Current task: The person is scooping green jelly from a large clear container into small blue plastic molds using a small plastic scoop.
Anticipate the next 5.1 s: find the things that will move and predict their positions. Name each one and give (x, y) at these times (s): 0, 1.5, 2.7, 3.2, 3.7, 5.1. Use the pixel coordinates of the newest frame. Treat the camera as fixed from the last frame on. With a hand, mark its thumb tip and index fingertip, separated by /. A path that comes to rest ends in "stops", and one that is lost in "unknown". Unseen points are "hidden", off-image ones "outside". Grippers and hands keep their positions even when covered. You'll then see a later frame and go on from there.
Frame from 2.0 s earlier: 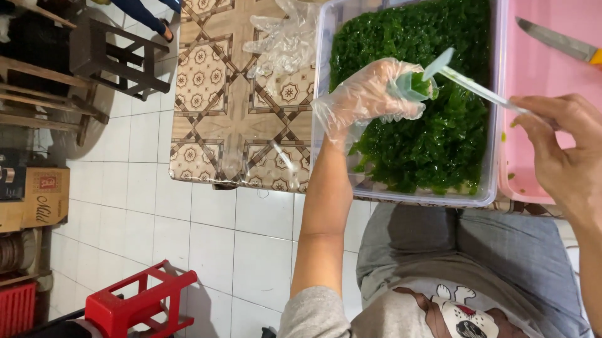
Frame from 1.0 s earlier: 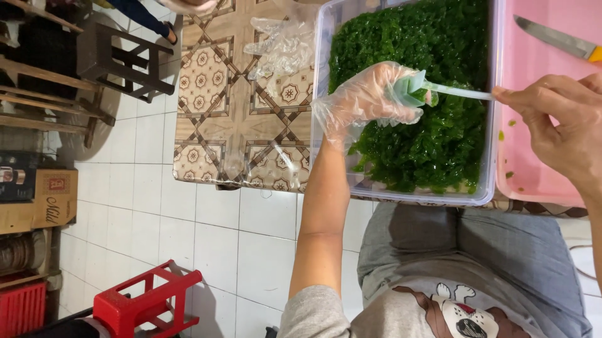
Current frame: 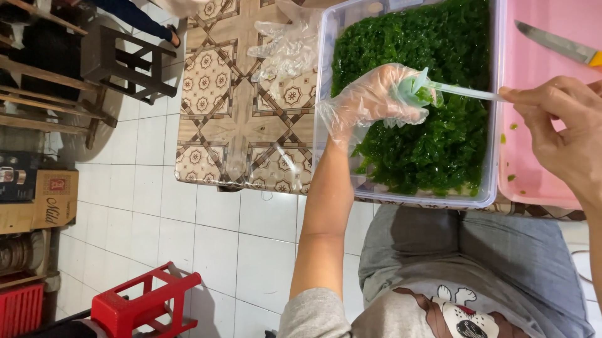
light blue plastic press mold: (411, 91) (415, 92) (382, 84) (382, 82) (378, 82) (384, 81)
thin translucent plastic plunger: (468, 92) (465, 89) (475, 182) stops
knife with yellow handle: (576, 51) (576, 51) (576, 51) (590, 56) outside outside
larger green jelly chunk: hidden hidden hidden (575, 79) (575, 79) (593, 54)
left hand: (424, 115)/(429, 99) (429, 121)/(436, 109) (359, 21)/(386, 18) (359, 24)/(383, 21) (356, 24)/(386, 21) (363, 19)/(389, 17)
right hand: (517, 96)/(504, 96) (513, 90)/(501, 91) outside outside outside outside

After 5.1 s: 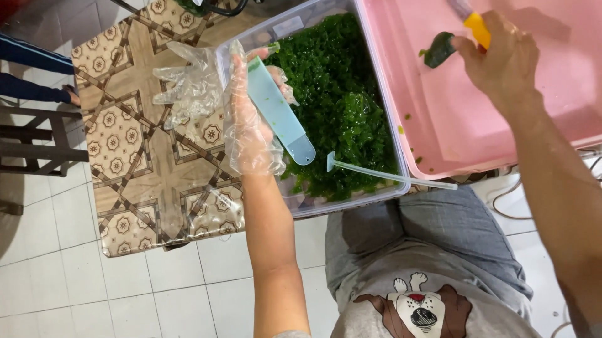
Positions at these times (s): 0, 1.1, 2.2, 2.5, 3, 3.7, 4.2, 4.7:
knife with yellow handle: (470, 19) (454, 58) (464, 45) (463, 48) (463, 52) (463, 54) (441, 80) (456, 72)
larger green jelly chunk: (439, 50) (413, 55) stops
right hand: (456, 37)/(474, 29) (461, 67)/(480, 57) (483, 51)/(495, 54) (484, 52)/(497, 54) (480, 57)/(497, 57) (483, 60)/(493, 54) (466, 76)/(484, 92) (432, 80)/(464, 89)

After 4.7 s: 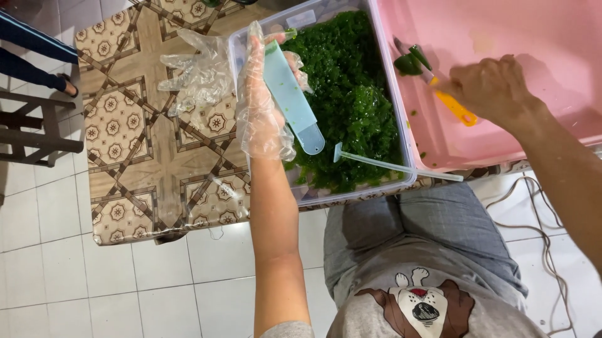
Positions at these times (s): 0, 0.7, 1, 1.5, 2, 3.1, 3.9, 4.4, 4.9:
light blue plastic press mold: (293, 98) (293, 97) (294, 98) (294, 98) (305, 91) (304, 86) (300, 89) (288, 91) (298, 94)
thin translucent plastic plunger: (397, 167) (397, 167) (397, 167) (397, 167) (397, 167) (397, 167) (397, 167) (390, 144) (355, 125)
larger green jelly chunk: (420, 56) (452, 43) (463, 43) (477, 37) (491, 23) (277, 120) (293, 97) (262, 90) (264, 92)
left hand: (256, 40)/(283, 38) (257, 39)/(285, 36) (258, 39)/(284, 37) (257, 39)/(285, 37) (246, 45)/(275, 34) (240, 66)/(250, 58) (232, 66)/(271, 62) (224, 72)/(252, 67) (234, 67)/(254, 61)
right hand: (439, 79)/(470, 90) (462, 40)/(443, 41) (476, 44)/(452, 40) (477, 42)/(472, 33) (493, 5)/(489, 8) (330, 103)/(322, 84) (354, 119)/(363, 110) (437, 154)/(425, 148) (382, 144)/(381, 133)

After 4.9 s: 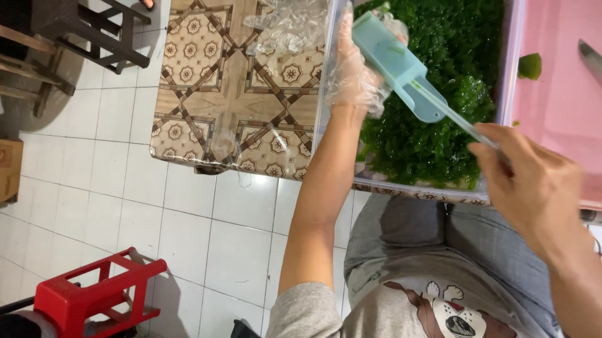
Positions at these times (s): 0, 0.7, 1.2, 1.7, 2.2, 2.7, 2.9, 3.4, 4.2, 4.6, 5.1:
light blue plastic press mold: (397, 64) (418, 78) (416, 76) (415, 71) (411, 62) (418, 66) (419, 70) (379, 58) (415, 75) (419, 77) (421, 85)
thin translucent plastic plunger: (453, 115) (435, 98) (424, 93) (421, 86) (422, 79) (426, 79) (424, 86) (453, 119) (464, 77) (465, 81) (482, 85)
left hand: (344, 14)/(362, 14) (388, 19)/(407, 26) (390, 11)/(412, 21) (393, 18)/(411, 26) (359, 11)/(372, 10) (391, 13)/(407, 22) (406, 14)/(416, 22) (410, 21)/(402, 7) (430, 99)/(425, 82) (438, 104)/(430, 91) (435, 110)/(446, 86)
right hand: (475, 145)/(479, 132) (449, 111)/(459, 145) (440, 104)/(452, 117) (404, 112)/(426, 88) (427, 96)/(445, 77) (427, 85)/(439, 69) (426, 98)/(441, 74) (484, 130)/(489, 136) (501, 86)/(496, 78) (504, 78)/(496, 77) (530, 88)/(523, 82)

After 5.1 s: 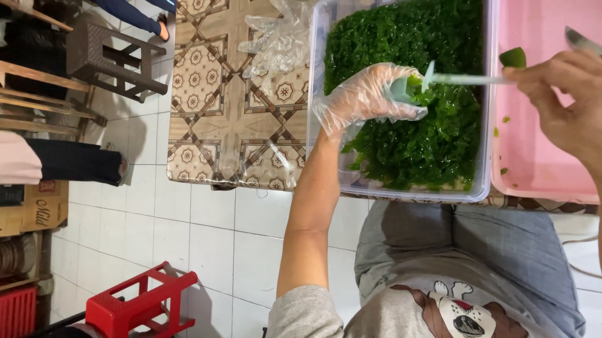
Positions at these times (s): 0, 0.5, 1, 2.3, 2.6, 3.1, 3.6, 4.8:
light blue plastic press mold: (403, 90) (399, 84) (402, 92) (385, 67) (371, 69) (389, 64) (391, 66) (384, 69)
thin translucent plastic plunger: (472, 80) (460, 81) (457, 90) (448, 142) (459, 157) (459, 157) (459, 157) (461, 103)
smaller green jelly chunk: (513, 58) (513, 58) (513, 58) (513, 58) (513, 58) (522, 61) (413, 69) (381, 73)
left hand: (419, 113)/(427, 89) (421, 107)/(424, 93) (418, 114)/(421, 94) (420, 72)/(420, 46) (348, 8)/(371, 11) (326, 28)/(350, 33) (331, 33)/(339, 34) (325, 34)/(360, 37)
right hand: (517, 80)/(509, 75) (502, 72)/(494, 78) (502, 79)/(490, 81) (511, 148)/(465, 131) (543, 66)/(519, 45) (509, 71)/(514, 60) (471, 88)/(477, 74) (522, 131)/(519, 129)

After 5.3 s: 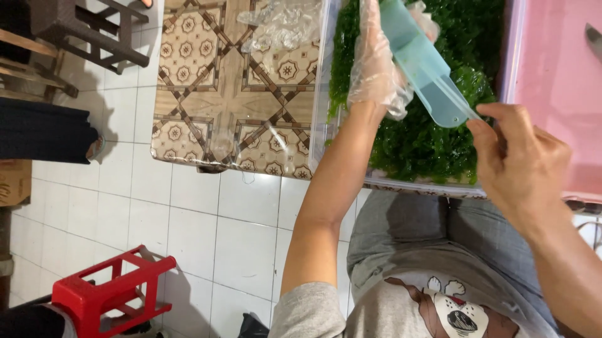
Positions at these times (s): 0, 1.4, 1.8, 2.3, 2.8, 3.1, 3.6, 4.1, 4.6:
light blue plastic press mold: (420, 61) (442, 75) (438, 70) (431, 67) (430, 71) (436, 80) (422, 72) (429, 79) (414, 65)
thin translucent plastic plunger: (450, 94) (453, 85) (449, 79) (442, 77) (448, 89) (450, 90) (432, 79) (437, 87) (422, 71)
left hand: outside/(405, 13) (385, 15)/(410, 22) (387, 11)/(408, 18) (390, 14)/(412, 22) (373, 3)/(407, 12) (392, 5)/(416, 18) (380, 10)/(404, 18) (398, 11)/(420, 25) (375, 7)/(400, 16)
right hand: (473, 120)/(483, 115) (524, 62)/(498, 98) (455, 101)/(469, 67) (454, 77)/(465, 87) (471, 110)/(493, 131) (477, 107)/(493, 122) (453, 90)/(465, 108) (458, 100)/(472, 119) (440, 80)/(457, 96)

